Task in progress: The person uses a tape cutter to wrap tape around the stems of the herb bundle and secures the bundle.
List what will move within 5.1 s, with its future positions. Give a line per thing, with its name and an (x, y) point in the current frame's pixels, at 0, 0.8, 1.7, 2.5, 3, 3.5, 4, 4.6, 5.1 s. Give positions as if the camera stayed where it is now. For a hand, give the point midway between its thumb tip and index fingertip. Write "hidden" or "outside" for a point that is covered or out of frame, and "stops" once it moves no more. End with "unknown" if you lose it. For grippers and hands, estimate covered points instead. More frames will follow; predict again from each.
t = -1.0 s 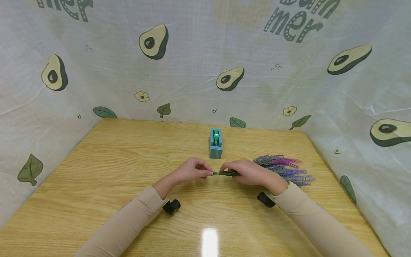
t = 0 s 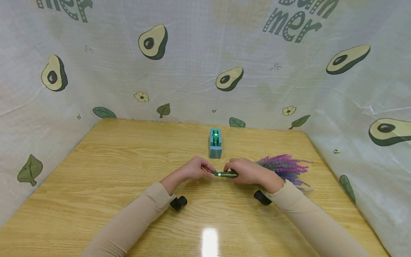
left hand: (216, 176) (215, 169) (215, 166) (213, 164) (214, 164) (213, 163) (213, 161) stops
right hand: (230, 179) (227, 172) (227, 171) (226, 168) (228, 169) (226, 166) stops

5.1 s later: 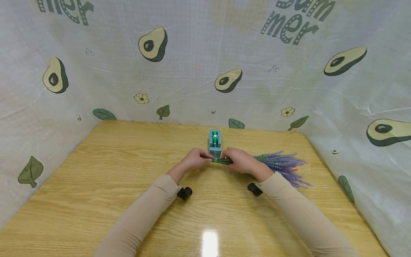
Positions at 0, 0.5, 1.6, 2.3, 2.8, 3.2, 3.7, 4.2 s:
left hand: (214, 160) (212, 159) (211, 152) (215, 151) (213, 152) (218, 159) (215, 172) (199, 169)

